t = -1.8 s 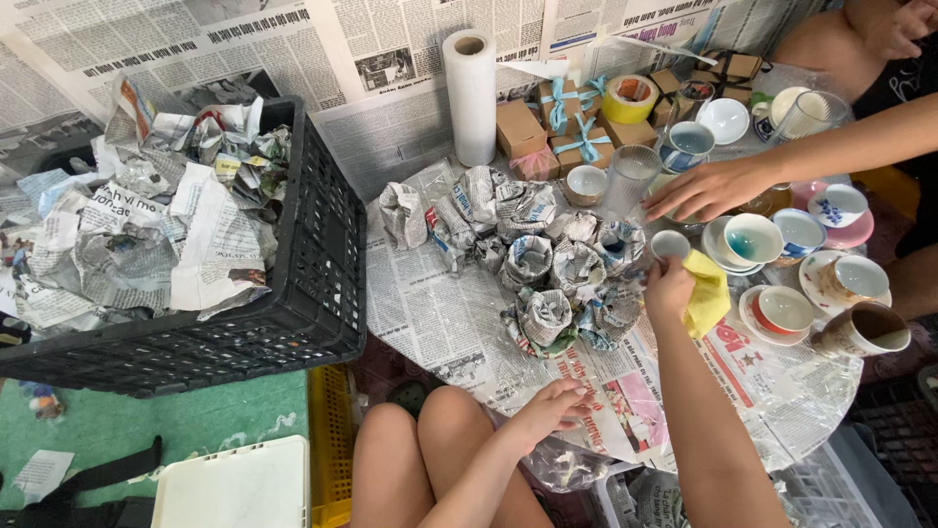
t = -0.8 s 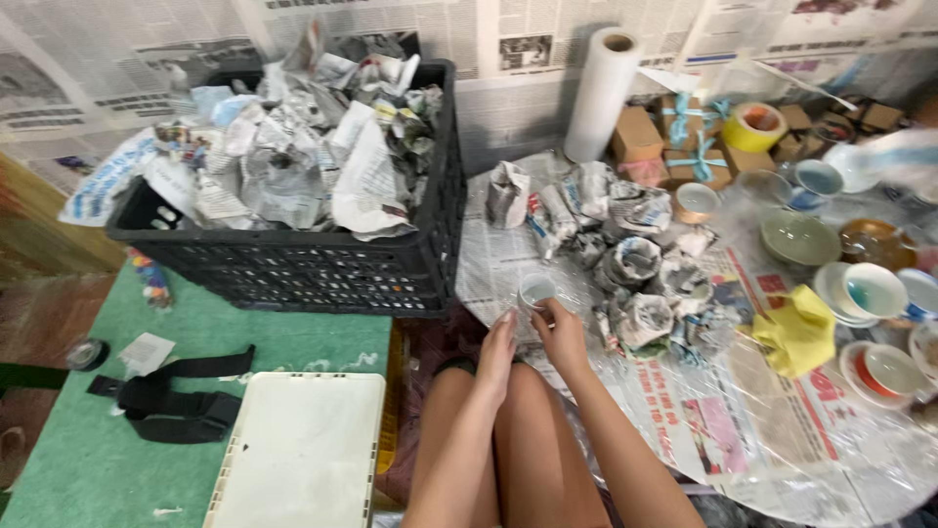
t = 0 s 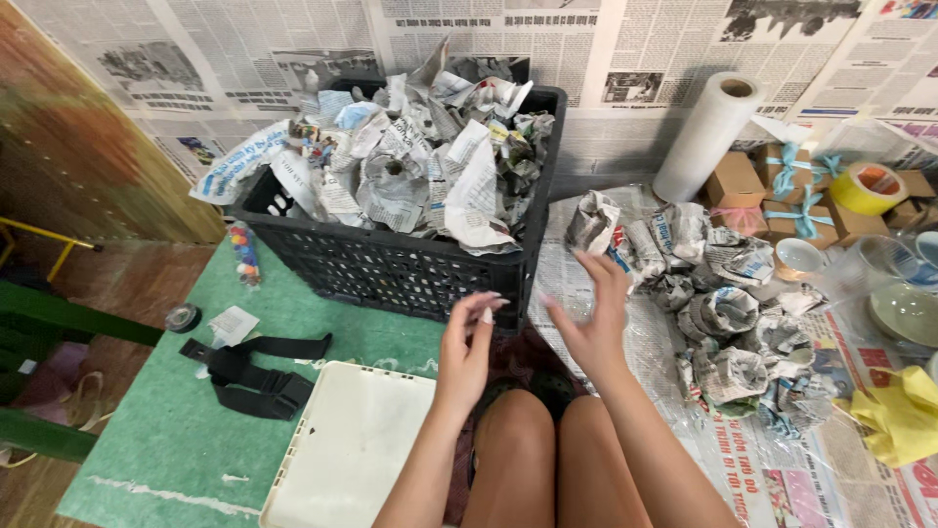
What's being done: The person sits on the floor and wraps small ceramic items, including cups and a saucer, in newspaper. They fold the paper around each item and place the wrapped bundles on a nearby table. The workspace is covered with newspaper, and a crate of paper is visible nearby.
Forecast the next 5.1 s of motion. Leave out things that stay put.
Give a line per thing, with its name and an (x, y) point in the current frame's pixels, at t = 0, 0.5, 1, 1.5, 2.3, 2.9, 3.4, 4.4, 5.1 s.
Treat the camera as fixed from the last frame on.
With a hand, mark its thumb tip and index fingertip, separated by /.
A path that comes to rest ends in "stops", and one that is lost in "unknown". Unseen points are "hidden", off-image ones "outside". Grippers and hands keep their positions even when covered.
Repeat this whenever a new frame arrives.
small white ceramic cup: (611, 318) (612, 321) (612, 323) (612, 323) (612, 323) (615, 318) (654, 354) (551, 479) hidden
newspaper sheet with blue print: (475, 191) (545, 213) (492, 340) (524, 401) (586, 433) (579, 420) (578, 422) (553, 470) (587, 466)
left hand: (488, 314)/(494, 298) (467, 330)/(481, 317) (500, 367)/(514, 330) (496, 401)/(505, 381) (569, 464)/(573, 431) (581, 471)/(600, 419) (593, 469)/(591, 421) (501, 501)/(492, 491) (586, 487)/(586, 466)
right hand: (545, 301)/(582, 260) (586, 245)/(589, 224) (584, 435)/(571, 412) (647, 414)/(626, 408) (645, 401)/(653, 395) (606, 342)/(613, 326) (651, 379)/(646, 367) (535, 471)/(562, 436) (614, 450)/(606, 434)

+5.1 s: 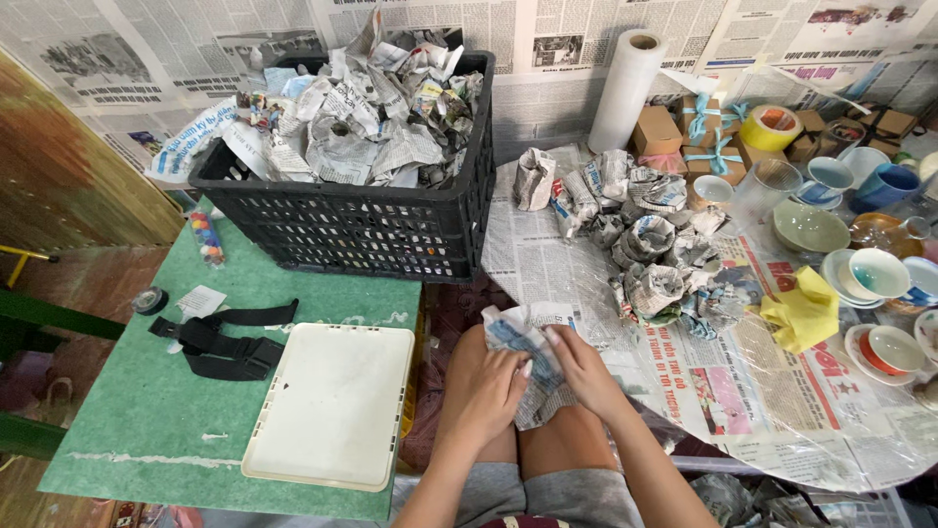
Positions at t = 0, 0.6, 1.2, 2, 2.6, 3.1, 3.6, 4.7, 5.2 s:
newspaper sheet with blue print: (531, 364) (534, 365) (521, 346) (504, 344) (504, 344) (508, 351) (529, 352) (523, 373) (535, 383)
left hand: (526, 371)/(527, 358) (525, 359)/(507, 345) (505, 356)/(490, 353) (499, 345)/(453, 325) (475, 331)/(451, 315) (487, 342)/(490, 338) (517, 380)/(506, 360) (526, 381)/(517, 362) (535, 387)/(528, 360)
right hand: (551, 346)/(546, 338) (543, 381)/(555, 364) (511, 407)/(520, 360) (521, 393)/(518, 349) (515, 393)/(514, 350) (525, 394)/(510, 350) (533, 334)/(536, 305) (542, 379)/(542, 382) (553, 408)/(562, 379)

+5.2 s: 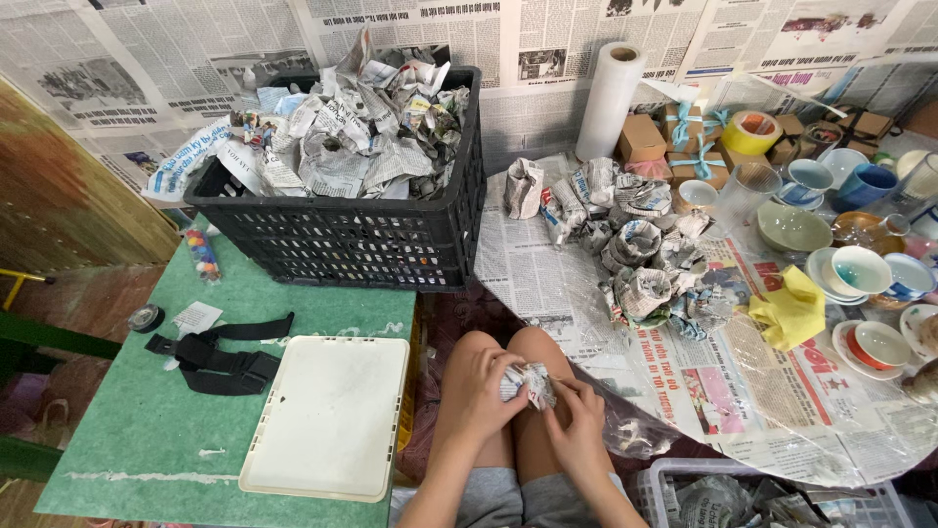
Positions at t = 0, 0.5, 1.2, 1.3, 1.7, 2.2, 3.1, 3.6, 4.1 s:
newspaper sheet with blue print: (528, 384) (542, 378) (541, 376) (541, 375) (541, 374) (528, 374) (512, 372) (506, 376) (503, 378)
left hand: (527, 387)/(520, 361) (534, 391)/(548, 343) (537, 382)/(542, 341) (540, 379)/(537, 338) (484, 347)/(508, 336) (490, 343)/(527, 343) (490, 346)/(501, 339) (506, 355)/(500, 345) (502, 355)/(500, 345)
right hand: (546, 408)/(554, 379) (527, 427)/(543, 354) (512, 407)/(530, 368) (509, 413)/(531, 369) (525, 397)/(558, 363) (518, 407)/(550, 343) (536, 379)/(540, 338) (543, 397)/(503, 339) (535, 401)/(507, 339)

